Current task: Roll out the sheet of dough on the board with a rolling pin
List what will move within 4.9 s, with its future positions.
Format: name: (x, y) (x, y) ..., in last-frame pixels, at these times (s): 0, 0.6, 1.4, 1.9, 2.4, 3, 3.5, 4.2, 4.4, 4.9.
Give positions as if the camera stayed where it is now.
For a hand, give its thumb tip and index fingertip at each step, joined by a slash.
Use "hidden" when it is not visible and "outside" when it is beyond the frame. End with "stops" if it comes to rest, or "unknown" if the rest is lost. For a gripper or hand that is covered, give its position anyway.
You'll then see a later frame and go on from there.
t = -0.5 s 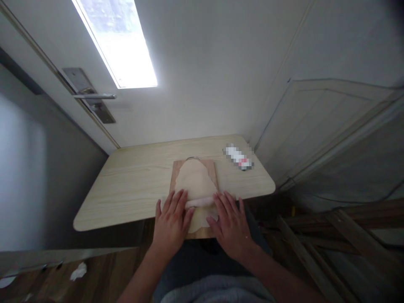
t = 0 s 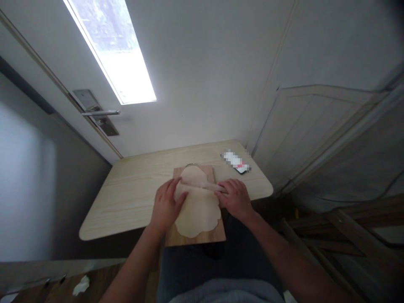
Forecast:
wooden rolling pin: (202, 184) (219, 167) (222, 170) (222, 170) (222, 170) (222, 170) (222, 170) (221, 169) (216, 166) (204, 183)
pale sheet of dough: (197, 203) (194, 203) (195, 204) (195, 207) (193, 211) (192, 212) (178, 205) (176, 204) (174, 202) (175, 201)
wooden cutting board: (195, 205) (195, 205) (195, 205) (195, 205) (195, 205) (193, 208) (183, 205) (182, 203) (181, 200) (182, 199)
left hand: (184, 192)/(181, 181) (190, 173)/(187, 168) (189, 178)/(189, 176) (187, 185)/(185, 183) (179, 208)/(178, 198) (171, 210)/(171, 207) (157, 194)/(159, 192) (163, 189)/(162, 185) (188, 202)/(180, 188) (187, 204)/(182, 187)
right hand: (216, 192)/(218, 187) (217, 170)/(221, 165) (202, 175)/(199, 174) (206, 179)/(201, 176) (206, 189)/(201, 182) (212, 192)/(211, 189) (199, 200)/(200, 203) (228, 178)/(231, 174) (223, 176)/(225, 174) (214, 189)/(213, 184)

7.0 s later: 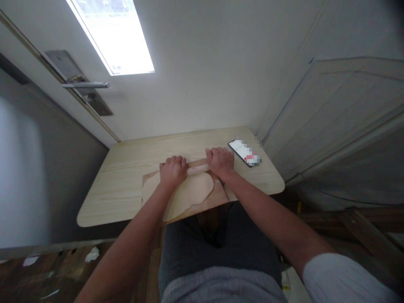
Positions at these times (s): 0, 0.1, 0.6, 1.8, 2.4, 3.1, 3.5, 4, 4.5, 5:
wooden rolling pin: (197, 168) (198, 170) (200, 175) (195, 164) (195, 164) (200, 176) (201, 184) (192, 184) (196, 178) (197, 173)
left hand: (184, 160)/(183, 164) (186, 163)/(183, 166) (187, 172)/(184, 165) (186, 155)/(184, 162) (187, 156)/(184, 162) (193, 176)/(189, 165) (198, 199)/(191, 182) (184, 196)/(183, 188) (188, 175)/(184, 168) (188, 170)/(186, 166)
right hand: (207, 150)/(212, 156) (209, 156)/(211, 159) (209, 170)/(211, 161) (202, 153)/(205, 155) (203, 154)/(205, 156) (207, 174)/(208, 163) (209, 186)/(212, 176) (202, 171)/(205, 171) (207, 166)/(207, 162) (202, 163)/(202, 159)

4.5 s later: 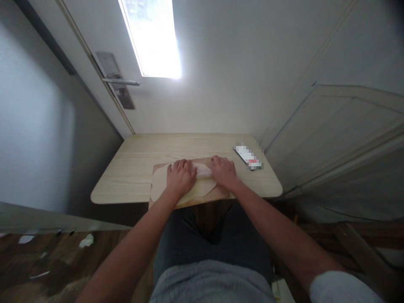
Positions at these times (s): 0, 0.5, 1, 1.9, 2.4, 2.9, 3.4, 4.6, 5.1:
wooden rolling pin: (202, 173) (202, 169) (202, 167) (202, 164) (202, 166) (203, 167) (205, 175) (203, 168) (202, 167)
left hand: (195, 169)/(192, 163) (195, 164)/(193, 162) (195, 159)/(192, 161) (196, 152)/(191, 158) (196, 157)/(193, 158) (198, 162)/(196, 158) (199, 176)/(197, 165) (196, 163)/(194, 161) (195, 159)/(193, 160)
right hand: (213, 163)/(212, 161) (208, 161)/(209, 158) (207, 154)/(210, 158) (205, 147)/(211, 155) (207, 153)/(210, 152) (210, 158)/(210, 154) (212, 171)/(213, 164) (210, 160)/(210, 157) (210, 156)/(211, 158)

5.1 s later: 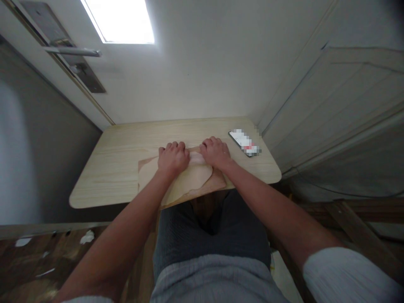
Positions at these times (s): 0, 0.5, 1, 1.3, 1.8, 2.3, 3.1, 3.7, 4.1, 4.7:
left hand: (186, 150)/(184, 150) (185, 146)/(183, 149) (184, 143)/(182, 149) (183, 141)/(180, 147) (183, 134)/(179, 139) (182, 131)/(179, 136) (185, 142)/(183, 143) (192, 159)/(188, 152) (189, 162)/(185, 153) (182, 147)/(179, 149)
right hand: (202, 144)/(205, 146) (199, 140)/(205, 145) (196, 140)/(204, 145) (194, 139)/(202, 143) (193, 135)/(202, 142) (192, 134)/(203, 139) (201, 139)/(206, 143) (204, 154)/(206, 151) (201, 151)/(205, 149) (192, 138)/(200, 143)

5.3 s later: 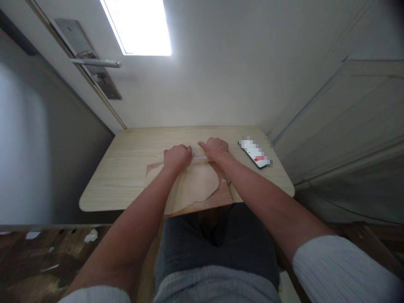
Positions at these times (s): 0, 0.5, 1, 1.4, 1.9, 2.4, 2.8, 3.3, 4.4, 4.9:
wooden rolling pin: (198, 159) (198, 158) (199, 160) (200, 163) (201, 169) (206, 185) (209, 183) (207, 174) (205, 169) (204, 166)
left hand: (189, 147)/(185, 154) (189, 145)/(183, 150) (190, 149)/(186, 156) (192, 157)/(188, 159) (194, 171)/(192, 160) (201, 200)/(197, 184) (200, 186)/(197, 184) (197, 171)/(197, 162) (196, 163)/(194, 160) (196, 159)/(193, 159)
right hand: (199, 142)/(208, 147) (198, 139)/(208, 143) (202, 142)/(209, 147) (209, 149)/(211, 150) (209, 160)/(211, 157) (216, 186)/(217, 174) (219, 174)/(219, 171) (214, 164)/(213, 159) (211, 157)/(213, 157) (211, 153)/(214, 155)

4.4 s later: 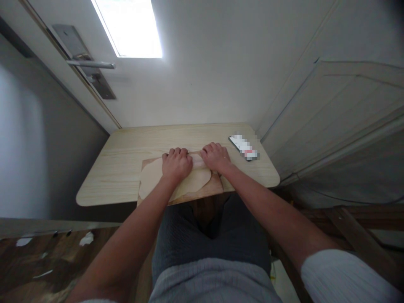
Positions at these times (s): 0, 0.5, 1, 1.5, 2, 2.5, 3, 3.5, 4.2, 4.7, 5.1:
left hand: (189, 156)/(187, 155) (188, 153)/(186, 154) (187, 150)/(185, 153) (187, 147)/(184, 152) (186, 144)/(183, 149) (186, 143)/(183, 147) (187, 143)/(183, 148) (187, 144)/(184, 149) (188, 150)/(186, 150) (191, 158)/(188, 155) (193, 165)/(190, 157)
right hand: (202, 151)/(205, 152) (202, 147)/(206, 150) (203, 146)/(206, 149) (200, 143)/(206, 147) (198, 141)/(205, 145) (197, 139)/(204, 143) (197, 138)/(205, 143) (197, 140)/(205, 144) (202, 145)/(206, 146) (203, 152)/(206, 148) (205, 159)/(207, 154)

